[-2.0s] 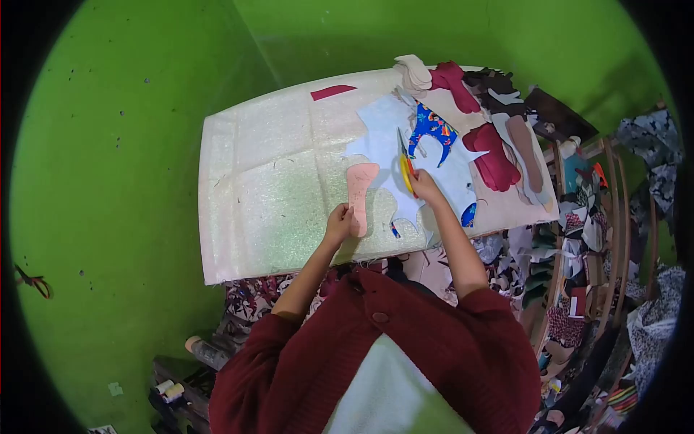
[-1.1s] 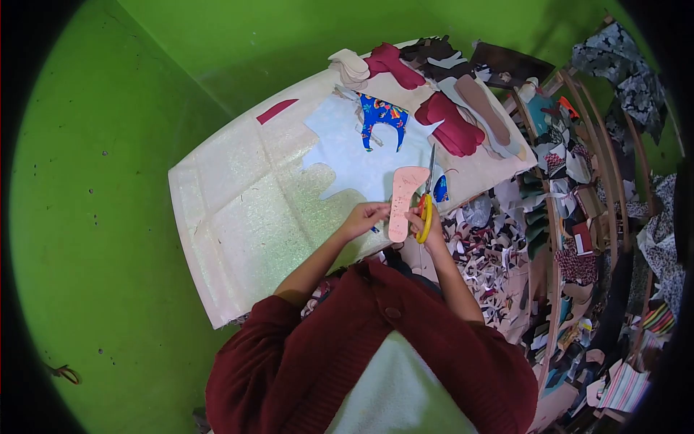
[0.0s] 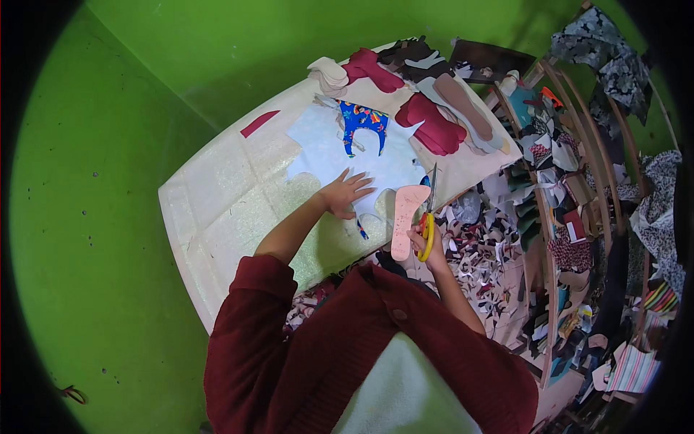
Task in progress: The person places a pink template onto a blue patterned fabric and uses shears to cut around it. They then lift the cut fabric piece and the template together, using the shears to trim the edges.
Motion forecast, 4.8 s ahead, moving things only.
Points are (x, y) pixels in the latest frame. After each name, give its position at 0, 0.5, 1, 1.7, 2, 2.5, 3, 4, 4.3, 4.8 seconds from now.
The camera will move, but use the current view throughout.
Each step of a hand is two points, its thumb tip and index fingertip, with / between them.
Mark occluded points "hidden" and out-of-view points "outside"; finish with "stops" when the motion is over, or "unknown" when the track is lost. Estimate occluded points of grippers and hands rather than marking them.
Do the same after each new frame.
pink template: (404, 218) (411, 214) (413, 180) (387, 191) (336, 218) (338, 216) (378, 203) (298, 251) (299, 247) (291, 244)
yellow and orange shears: (429, 213) (437, 211) (446, 175) (416, 180) (351, 198) (353, 197) (400, 189) (310, 239) (314, 236) (303, 232)
blue patterned fabric: (356, 156) (359, 150) (323, 162) (313, 212) (301, 215) (302, 204) (314, 195) (315, 213) stops
left hand: (351, 214)/(375, 188) (345, 172)/(355, 159) (318, 119)/(332, 99) (252, 213)/(234, 205) (277, 259)/(257, 258) (284, 229)/(272, 223) (288, 216)/(287, 212) (277, 275)/(268, 270) (270, 249)/(256, 241) (280, 271)/(273, 274)
right hand: (409, 232)/(419, 226) (416, 230)/(427, 221) (419, 198)/(429, 186) (398, 205)/(408, 194) (351, 224)/(358, 211) (351, 222)/(358, 210) (390, 212)/(398, 206) (305, 260)/(316, 252) (309, 254)/(319, 249) (300, 252)/(310, 245)

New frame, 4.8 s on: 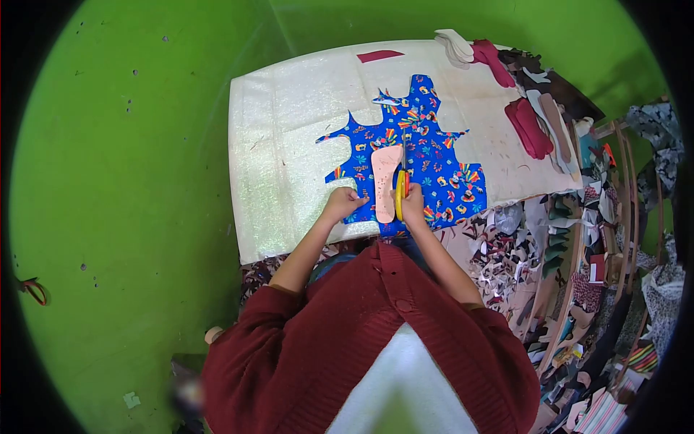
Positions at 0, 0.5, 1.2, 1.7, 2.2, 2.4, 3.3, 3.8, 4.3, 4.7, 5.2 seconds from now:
pink template: (384, 180) (368, 177) (371, 180) (371, 180) (371, 183) (371, 186) (369, 186) (368, 186) (365, 180) stops
yellow and orange shears: (402, 173) (381, 170) (409, 201) (411, 231) (404, 263) (398, 278) (368, 266) (363, 255) (361, 246) stops
left hand: (367, 203)/(354, 205) (363, 198)/(363, 198) (369, 211)/(374, 163) (369, 213)/(368, 164) (370, 214)/(373, 161) (368, 215)/(378, 162) (366, 214)/(374, 160) (365, 210)/(375, 165) (357, 223)/(370, 207) (363, 221)/(372, 209) (365, 219)/(374, 210)
right hand: (392, 191)/(404, 188) (381, 188)/(393, 180) (402, 212)/(413, 213) (407, 240)/(407, 242) (401, 274)/(401, 275) (396, 289)/(393, 288) (368, 275)/(359, 282) (362, 258)/(349, 265) (363, 250)/(345, 259) (365, 248)/(343, 254) (367, 242)/(345, 246)

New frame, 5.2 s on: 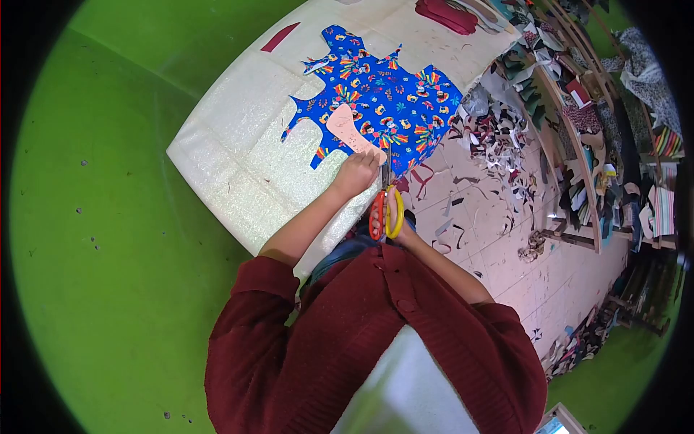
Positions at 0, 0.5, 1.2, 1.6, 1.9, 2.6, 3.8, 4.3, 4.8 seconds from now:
yellow and orange shears: (387, 190) (386, 191) (385, 190) (387, 185) (395, 188) (404, 188) (406, 172) (404, 166) (401, 165)
right hand: (394, 185)/(376, 204) (391, 190)/(375, 207) (394, 187)/(373, 205) (397, 179)/(376, 200) (404, 183)/(389, 207) (414, 183)/(404, 206) (413, 165)/(415, 191) (410, 156)/(414, 185) (408, 152)/(406, 182)

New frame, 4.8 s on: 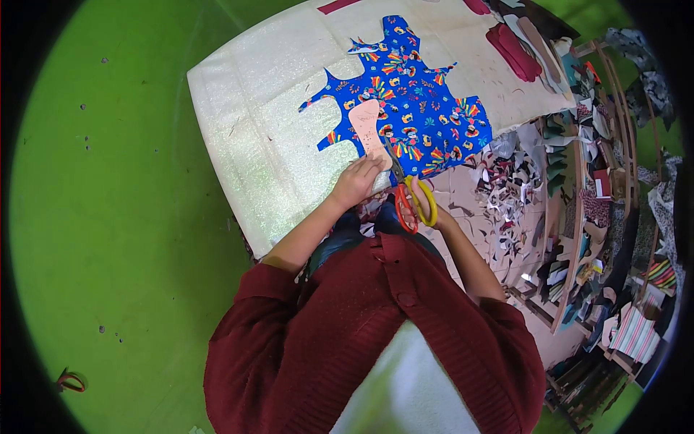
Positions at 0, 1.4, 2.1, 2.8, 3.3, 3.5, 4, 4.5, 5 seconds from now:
yellow and orange shears: (403, 182) (402, 180) (403, 175) (401, 172) (397, 167) (396, 166) (394, 162) (393, 158) (388, 154)
left hand: (374, 173)/(382, 163) (373, 170)/(381, 161) (374, 168)/(380, 161) (371, 165)/(378, 158) (373, 162)/(378, 154) (371, 161)/(378, 153) (372, 159)/(377, 151) stops
right hand: (416, 174)/(401, 200) (412, 175)/(405, 202) (410, 170)/(404, 196) (409, 166)/(403, 191) (404, 161)/(397, 188) (405, 160)/(397, 187) (399, 157)/(393, 180) (399, 151)/(389, 178) (395, 149)/(383, 175)

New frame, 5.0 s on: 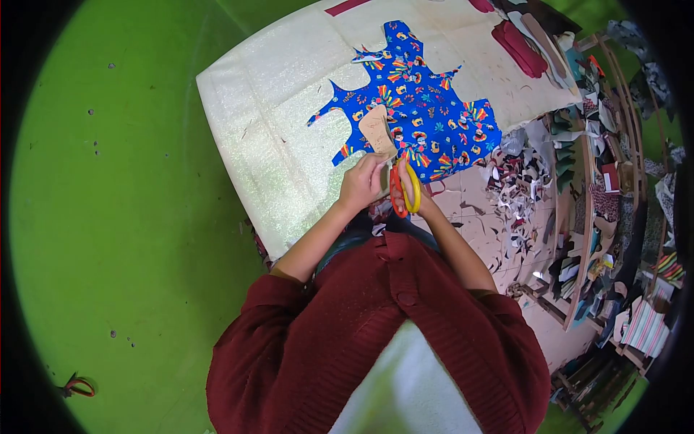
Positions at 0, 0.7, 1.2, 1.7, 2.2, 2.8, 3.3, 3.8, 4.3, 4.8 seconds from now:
yellow and orange shears: (398, 163) (392, 159) (389, 155) (388, 153) (390, 150) (390, 146) (394, 144) (404, 132) (413, 129) (417, 109)
left hand: (381, 165)/(384, 159) (378, 162)/(381, 156) (375, 155)/(377, 151) (373, 153)/(375, 149) (372, 151)/(374, 150) (368, 151)/(371, 149) (365, 153)/(366, 149) (370, 159)/(372, 153) (368, 168)/(371, 161) (374, 183)/(377, 173)
right hand: (404, 158)/(393, 183) (396, 155)/(380, 172) (394, 149)/(379, 168) (392, 148)/(378, 170) (396, 144)/(382, 170) (397, 136)/(380, 164) (403, 136)/(393, 166) (411, 122)/(409, 154) (421, 118)/(422, 146) (420, 90)/(432, 114)

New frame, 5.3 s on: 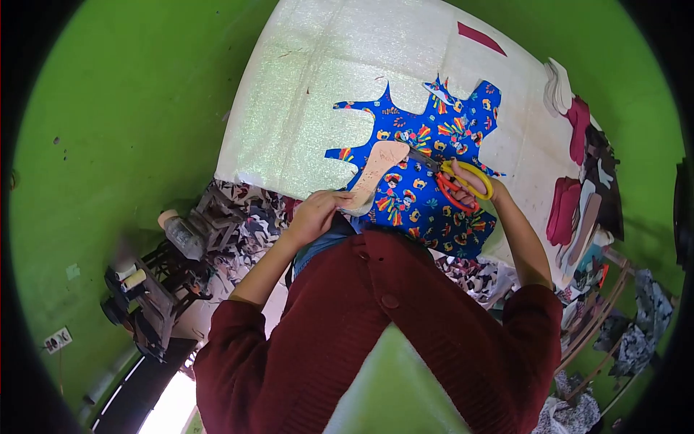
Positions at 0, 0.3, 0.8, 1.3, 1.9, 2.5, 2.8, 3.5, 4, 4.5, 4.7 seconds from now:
yellow and orange shears: (441, 169) (434, 176) (432, 179) (434, 176) (426, 181) (419, 186) (423, 185) (440, 171) (446, 165) (442, 159) (442, 160)
left hand: (337, 208)/(346, 203) (340, 210)/(351, 203) (371, 208)/(384, 173) (373, 203)/(387, 154) (376, 206)/(386, 154) unknown
right hand: (453, 157)/(452, 182) (452, 169)/(439, 191) (449, 175)/(436, 198) (448, 174)/(437, 195) (442, 181)/(419, 191) (432, 186)/(407, 198) (435, 185)/(415, 198) (456, 169)/(450, 190) (459, 163)/(452, 179) (454, 154)/(456, 177) (455, 156)/(456, 177)

